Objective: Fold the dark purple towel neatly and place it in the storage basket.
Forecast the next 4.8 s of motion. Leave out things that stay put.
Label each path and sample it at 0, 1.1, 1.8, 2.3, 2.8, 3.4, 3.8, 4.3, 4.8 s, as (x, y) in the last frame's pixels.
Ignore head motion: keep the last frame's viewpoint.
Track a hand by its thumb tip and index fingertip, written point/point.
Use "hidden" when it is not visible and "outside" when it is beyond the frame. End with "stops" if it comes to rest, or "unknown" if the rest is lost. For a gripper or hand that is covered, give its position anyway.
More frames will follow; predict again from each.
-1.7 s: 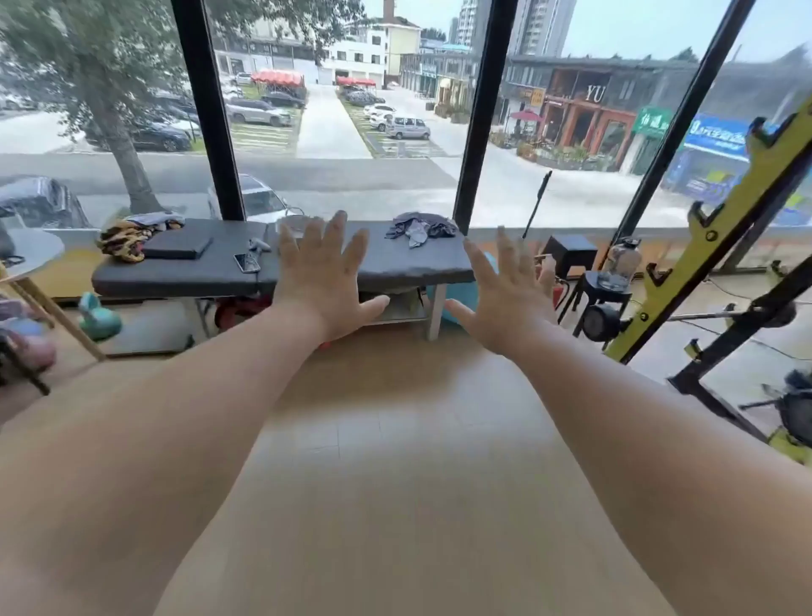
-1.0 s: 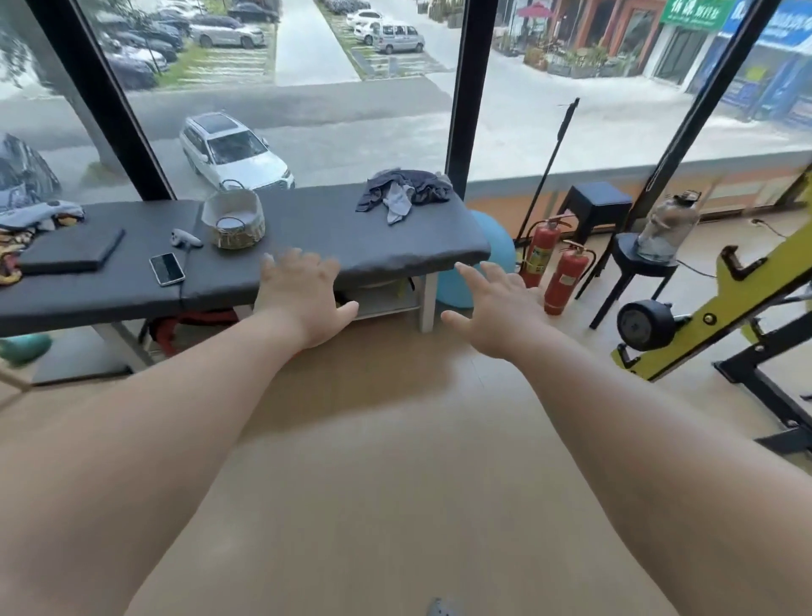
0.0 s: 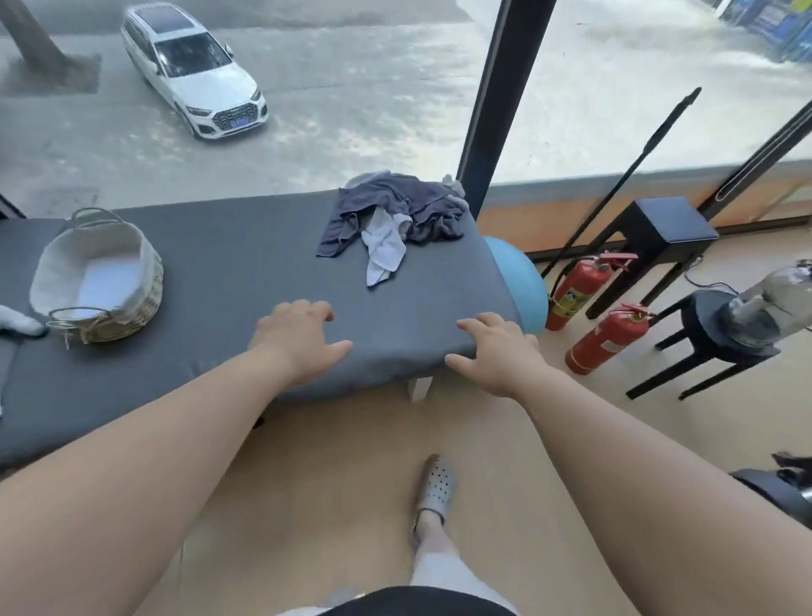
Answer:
dark purple towel: (381, 203) (381, 203) (381, 203) (386, 204) (449, 275) (437, 350) (413, 352) (407, 327) (407, 323)
left hand: (350, 340)/(329, 316) (383, 239)/(374, 238) (376, 212)/(374, 211) (378, 205)/(381, 207) (413, 255)/(407, 265) (384, 302)/(382, 315) (369, 311)/(370, 319) (373, 259)/(365, 260) (400, 306)/(374, 291)
right hand: (446, 351)/(460, 319) (414, 240)/(419, 235) (408, 214)/(408, 209) (440, 193)/(435, 196) (521, 206)/(526, 216) (518, 273)/(509, 281) (489, 305)/(488, 312) (467, 251)/(469, 251) (427, 295)/(435, 274)

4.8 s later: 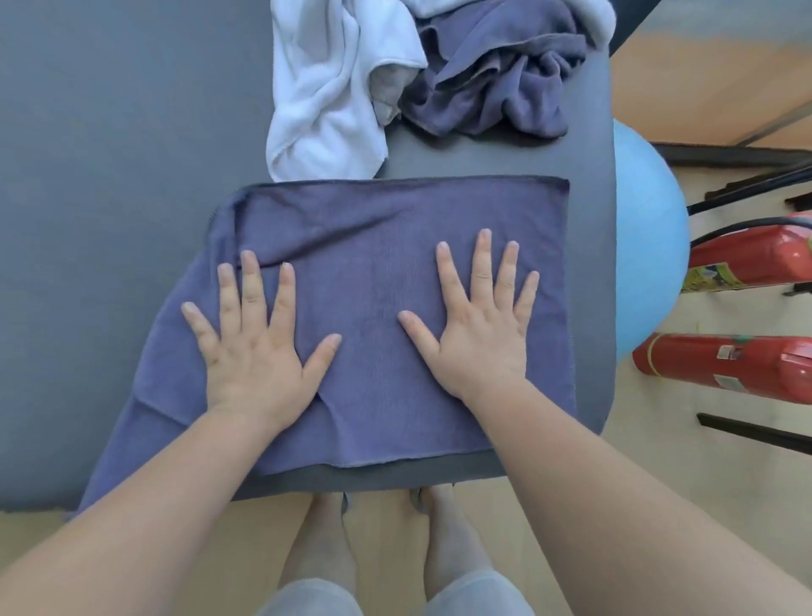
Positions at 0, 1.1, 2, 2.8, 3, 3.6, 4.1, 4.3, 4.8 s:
dark purple towel: (368, 324) (376, 306) (357, 313) (317, 302) (319, 309) (310, 306) (304, 328) (298, 317) (384, 294)
left hand: (332, 330)/(279, 267) (99, 333)/(92, 342) (65, 347)/(23, 356) (30, 437)/outside (31, 451)/outside outside (136, 463)/(100, 473) (261, 460)/(237, 465) (477, 458)/(471, 460)
right hand: (409, 310)/(450, 247) (238, 353)/(268, 279) (230, 359)/(263, 278) outside/(1, 210) (39, 267)/(54, 260) outside (60, 180)/(85, 131) (211, 178)/(222, 138) (518, 177)/(507, 146)

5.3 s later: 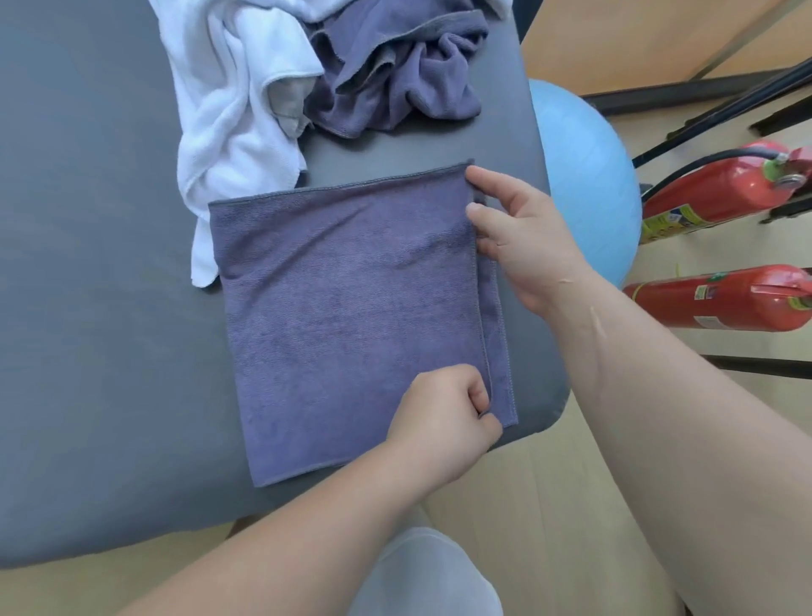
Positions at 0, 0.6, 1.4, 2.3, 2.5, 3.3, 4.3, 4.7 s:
dark purple towel: (362, 318) (375, 317) (383, 314) (389, 340) (396, 374) (394, 365) (385, 317) (390, 367)
left hand: (483, 415)/(477, 413) (523, 387)/(515, 397) (361, 418)/(316, 334) (316, 489)/(338, 428) (369, 562)/(352, 477) (327, 293)/(304, 237) (242, 226)/(253, 205) (251, 405)/(258, 402)
right hand: (469, 212)/(469, 174) (471, 231)/(497, 181) (421, 398)/(446, 322) (501, 453)/(462, 408) (463, 521)/(461, 446) (426, 274)/(427, 221) (461, 192)/(456, 186) (502, 349)/(495, 351)

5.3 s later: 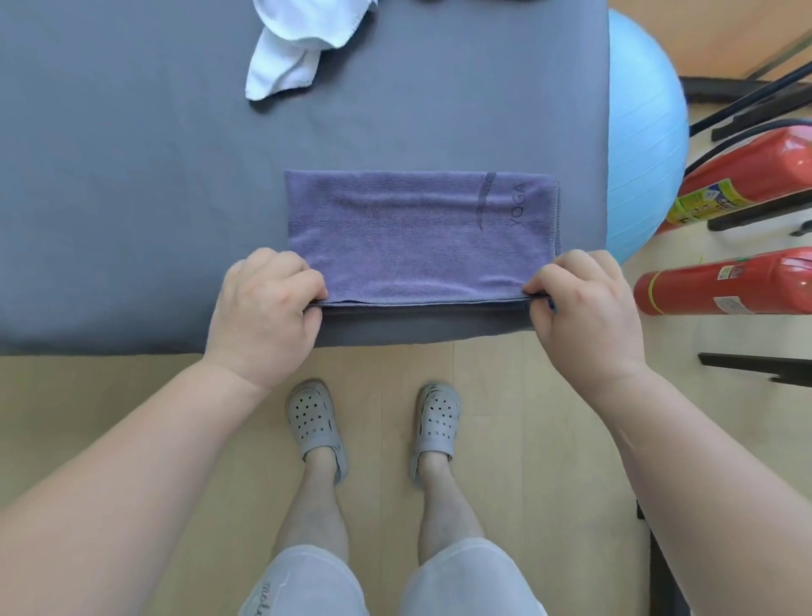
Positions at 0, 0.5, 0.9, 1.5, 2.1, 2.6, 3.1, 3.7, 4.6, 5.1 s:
dark purple towel: (422, 241) (423, 251) (425, 252) (425, 252) (425, 252) (423, 251) (455, 242) (488, 237) (495, 241) (490, 250)
left hand: (298, 297)/(309, 300) (343, 320)/(326, 300) (385, 258)/(357, 202) (403, 273)/(337, 184) (342, 250)/(310, 192) (326, 247)/(300, 171) (394, 228)/(408, 146) (474, 232)/(481, 196) (538, 266)/(485, 186) (515, 303)/(452, 205)
right hand: (552, 297)/(540, 293) (495, 308)/(518, 290) (393, 246)/(397, 193) (477, 237)/(523, 174) (389, 244)/(437, 181) (385, 243)/(432, 182) (459, 209)/(440, 202) (506, 228)/(520, 206) (529, 246)/(533, 195) (514, 260)/(525, 196)

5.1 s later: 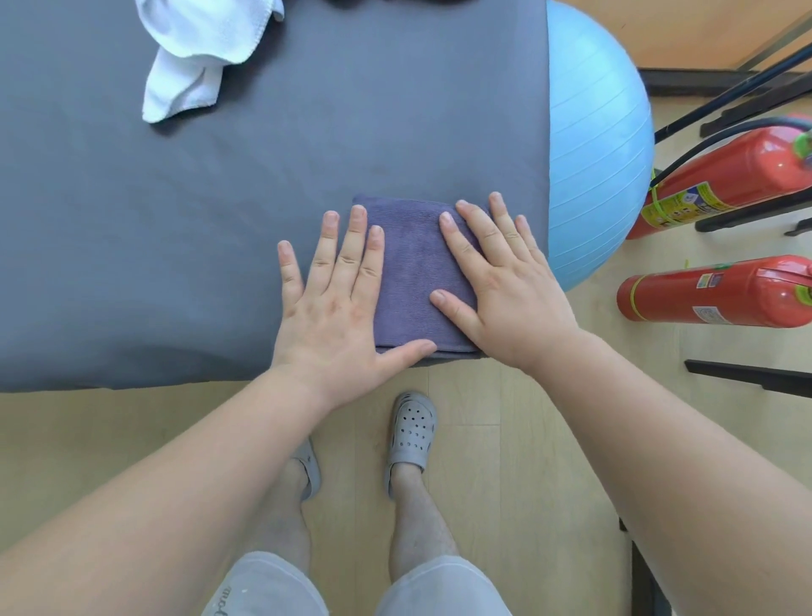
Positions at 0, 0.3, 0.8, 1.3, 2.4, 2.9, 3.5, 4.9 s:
dark purple towel: (416, 276) (383, 302) (379, 311) (371, 241) (373, 284) (373, 285) (373, 285) hidden
left hand: (431, 338)/(367, 231) (377, 321)/(310, 239) (356, 313)/(338, 248) (331, 203)/(322, 174) (367, 360)/(327, 266) (379, 334)/(361, 251) (363, 325)/(365, 248) unknown
right hand: (436, 289)/(451, 218) (409, 369)/(449, 307) (392, 303)/(389, 212) (397, 242)/(413, 186) (408, 362)/(403, 299) (364, 326)/(387, 247) (364, 326)/(387, 256) unknown

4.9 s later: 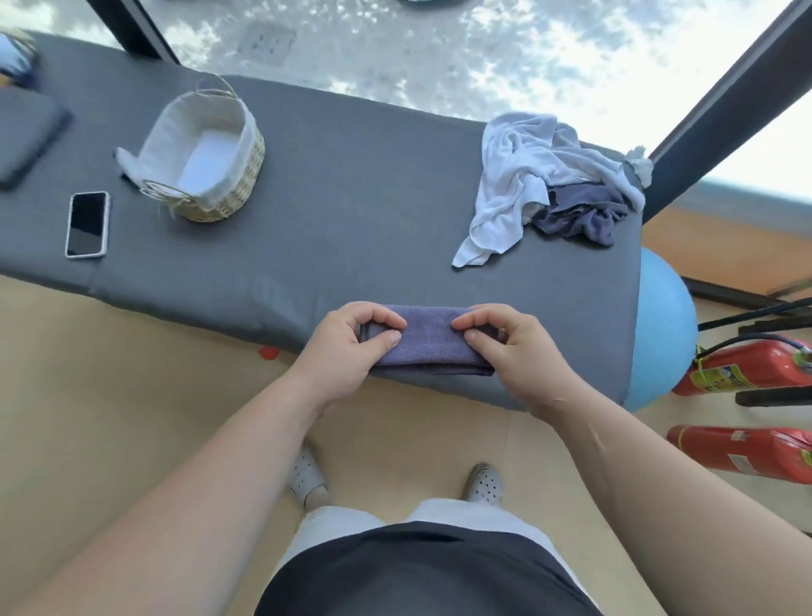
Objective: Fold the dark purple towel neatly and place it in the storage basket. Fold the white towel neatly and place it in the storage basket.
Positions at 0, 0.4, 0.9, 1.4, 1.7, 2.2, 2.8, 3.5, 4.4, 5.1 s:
dark purple towel: (428, 339) (198, 255) (139, 160) (104, 121) (131, 133) (185, 172) (182, 175) (193, 183) (184, 177) (184, 177)
left hand: (398, 337)/(405, 330) (161, 263)/(165, 237) (110, 164)/(109, 140) (70, 125)/(77, 101) (101, 134)/(109, 117) (160, 171)/(176, 165) (152, 168)/(171, 189) (169, 184)/(181, 190) (116, 145)/(126, 145) (182, 229)/(200, 207)
right hand: (468, 335)/(455, 328) (239, 260)/(231, 246) (170, 158)/(163, 145) (137, 128)/(126, 109) (163, 142)/(151, 127) (192, 177)/(196, 170) (197, 186)/(210, 197) (194, 189)/(219, 204) (173, 161)/(193, 145) (266, 260)/(310, 248)

